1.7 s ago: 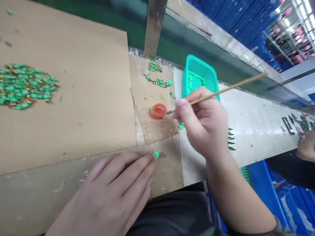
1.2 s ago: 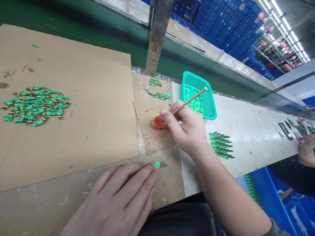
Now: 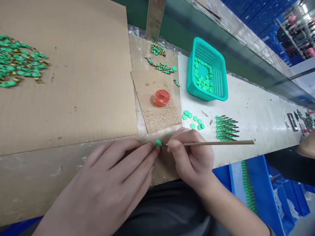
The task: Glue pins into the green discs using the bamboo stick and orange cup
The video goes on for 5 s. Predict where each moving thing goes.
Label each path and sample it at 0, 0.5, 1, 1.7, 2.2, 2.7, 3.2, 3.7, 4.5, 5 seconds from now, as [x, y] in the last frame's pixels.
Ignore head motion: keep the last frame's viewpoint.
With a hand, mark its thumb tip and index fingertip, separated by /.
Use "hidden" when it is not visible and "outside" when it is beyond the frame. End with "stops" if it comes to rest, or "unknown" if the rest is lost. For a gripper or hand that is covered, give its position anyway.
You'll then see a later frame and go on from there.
bamboo stick with needle tip: [209, 143] [207, 143] [206, 141] [194, 181] [200, 187] [218, 177] [219, 178] [218, 194] [221, 183] [228, 207]
green disc: [158, 142] [158, 142] [158, 142] [163, 149] [170, 155] [167, 157] stops
left hand: [148, 172]/[159, 155] [147, 173]/[161, 155] [148, 171]/[162, 154] [153, 167]/[163, 155] [162, 166]/[165, 153] [104, 142]/[100, 134] outside outside unknown
right hand: [167, 142]/[172, 154] [165, 142]/[171, 153] [166, 141]/[171, 153] [174, 161]/[165, 164] [182, 167]/[177, 174] [205, 169]/[196, 167] [203, 177]/[195, 175] [201, 189]/[192, 190] [209, 164]/[201, 168] [192, 223]/[187, 211]

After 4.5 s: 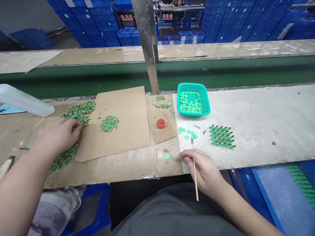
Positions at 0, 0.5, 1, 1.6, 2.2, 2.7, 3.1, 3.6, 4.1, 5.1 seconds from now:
bamboo stick with needle tip: [195, 170] [184, 174] [185, 179] [193, 147] [191, 149] [191, 145] [185, 148] [180, 147] [182, 137] [171, 134]
green and gold pin: [84, 125] [163, 164] [181, 162] [180, 157] [183, 158] [184, 163] [184, 163] [183, 164] [182, 165] hidden
left hand: [86, 125]/[76, 128] [156, 167]/[158, 163] [164, 165]/[164, 165] [166, 155]/[168, 156] [167, 155]/[171, 156] [169, 157]/[171, 158] [169, 156]/[170, 158] stops
right hand: [187, 158]/[179, 159] [157, 170]/[162, 173] [177, 167]/[171, 157] [186, 151]/[187, 142] [184, 154]/[179, 155] [177, 153]/[179, 159] [171, 155]/[169, 158] [170, 155]/[166, 155] [169, 150]/[175, 156] [164, 149]/[172, 154]

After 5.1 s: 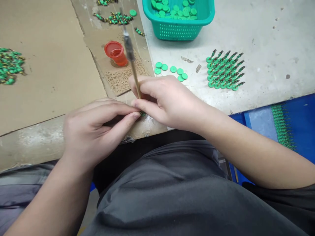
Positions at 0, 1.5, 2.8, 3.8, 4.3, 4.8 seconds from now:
bamboo stick with needle tip: [134, 71] [266, 126] hidden outside outside outside
green disc: [143, 114] [231, 93] [231, 96] stops
green and gold pin: hidden [240, 87] hidden [228, 90] stops
green disc: [170, 78] [170, 78] [125, 110] [125, 111] hidden hidden
left hand: [136, 112]/[138, 115] [239, 87]/[228, 92] [113, 110]/[117, 114] [111, 125]/[124, 121] unknown
right hand: [127, 102]/[142, 108] [252, 121]/[245, 129] unknown

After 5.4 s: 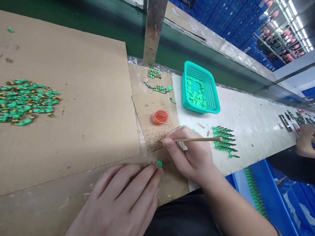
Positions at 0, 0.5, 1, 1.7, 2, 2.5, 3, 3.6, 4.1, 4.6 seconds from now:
bamboo stick with needle tip: [191, 140] [218, 180] [214, 178] [214, 179] [213, 178] [213, 178] [214, 167] [212, 168] [213, 176] [228, 150]
right hand: [164, 140]/[170, 152] [179, 171]/[177, 177] [175, 170]/[174, 179] [175, 171]/[174, 180] [173, 170]/[173, 181] [176, 170]/[175, 180] [179, 165]/[179, 174] [177, 164]/[177, 174] [174, 167]/[174, 177] [199, 147]/[194, 151]

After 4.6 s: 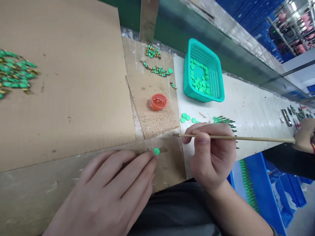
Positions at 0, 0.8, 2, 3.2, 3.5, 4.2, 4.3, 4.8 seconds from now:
bamboo stick with needle tip: [233, 138] [188, 188] [212, 217] [206, 155] [205, 148] [207, 150] [207, 151] [202, 141]
green disc: [157, 151] [160, 165] [183, 194] [163, 163] [162, 162] stops
green and gold pin: hidden hidden [162, 229] [159, 160] [161, 159] hidden hidden hidden
left hand: [144, 183]/[161, 163] [147, 181]/[157, 175] outside/[151, 226] [156, 161]/[155, 160] [158, 159]/[160, 160] [162, 161]/[163, 162] [163, 162]/[163, 162] [163, 159]/[161, 159]
right hand: [199, 135]/[193, 139] [175, 179]/[162, 172] [188, 226]/[177, 222] [199, 166]/[209, 161] [191, 160]/[192, 163] [191, 162]/[191, 168] [191, 163]/[191, 167] [177, 157]/[174, 156]

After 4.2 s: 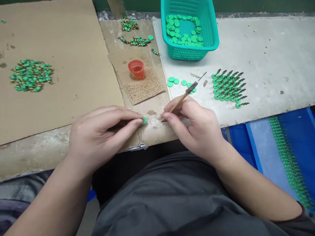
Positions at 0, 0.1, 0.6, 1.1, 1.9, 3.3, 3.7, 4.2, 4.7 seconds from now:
bamboo stick with needle tip: [180, 101] [181, 102] [170, 92] [159, 87] [170, 91] [195, 97] [195, 115] [218, 138] outside
green disc: [145, 121] [145, 121] [145, 122] [145, 122] [144, 123] [142, 123] [142, 138] [195, 113] [237, 101]
green and gold pin: hidden hidden hidden [145, 121] hidden [138, 123] [133, 128] [195, 107] [242, 97]
left hand: [142, 119]/[144, 121] [142, 120]/[144, 121] [142, 118]/[143, 119] [141, 118]/[142, 117] [141, 119]/[141, 120] [137, 120]/[137, 122] [135, 119]/[133, 125] [192, 105]/[180, 111] [236, 95]/[229, 100]
right hand: [164, 115]/[165, 120] [164, 116]/[165, 120] [147, 111]/[146, 110] [139, 108]/[142, 110] [150, 113]/[159, 121] [161, 106]/[168, 115] [172, 121]/[172, 129] [204, 144]/[203, 151] [295, 124]/[291, 132]

